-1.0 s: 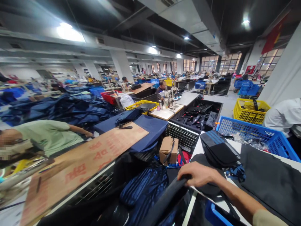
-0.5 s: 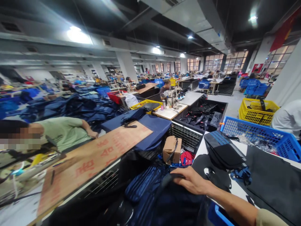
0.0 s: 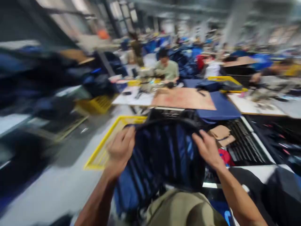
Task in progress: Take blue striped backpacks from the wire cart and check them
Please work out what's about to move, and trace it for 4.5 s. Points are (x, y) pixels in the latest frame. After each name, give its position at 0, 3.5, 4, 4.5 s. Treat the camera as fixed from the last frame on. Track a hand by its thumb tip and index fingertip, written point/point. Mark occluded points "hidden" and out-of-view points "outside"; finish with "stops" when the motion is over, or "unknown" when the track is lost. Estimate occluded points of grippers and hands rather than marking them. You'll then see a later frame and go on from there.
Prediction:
blue striped backpack: (167, 157) hidden (152, 144) (152, 144)
blue striped backpack: hidden (185, 143) (216, 157) (212, 149)
left hand: (130, 132)/(131, 130) (203, 146)/(197, 149) unknown
right hand: (193, 137)/(193, 141) (198, 163)/(196, 154) (240, 136)/(233, 138) (228, 145)/(223, 145)

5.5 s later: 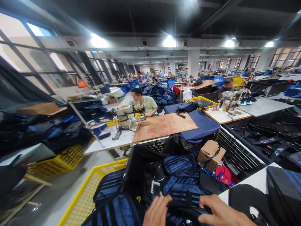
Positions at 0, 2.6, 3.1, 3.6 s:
blue striped backpack: (184, 210) (190, 209) (187, 210) (187, 203)
right hand: (201, 222)/(204, 213) (198, 201)/(191, 195) (195, 194)/(190, 191) (198, 173)/(197, 173)

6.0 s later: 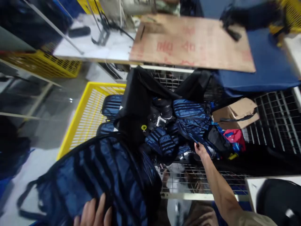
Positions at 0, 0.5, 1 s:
blue striped backpack: (193, 135) (196, 143) outside
right hand: (197, 138)/(195, 138) (208, 163)/(208, 163) outside

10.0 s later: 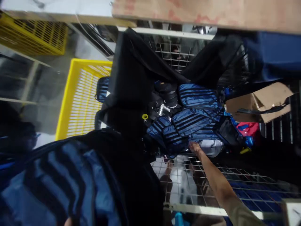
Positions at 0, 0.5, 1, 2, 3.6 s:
blue striped backpack: hidden (193, 124) (199, 140) hidden hidden

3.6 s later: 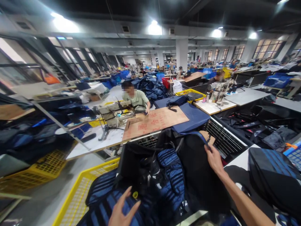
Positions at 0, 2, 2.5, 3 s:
blue striped backpack: (200, 173) (182, 179) (192, 190) (189, 184)
right hand: (205, 146)/(203, 146) (200, 159)/(201, 161) (193, 173)/(186, 163) (214, 145)/(210, 141)

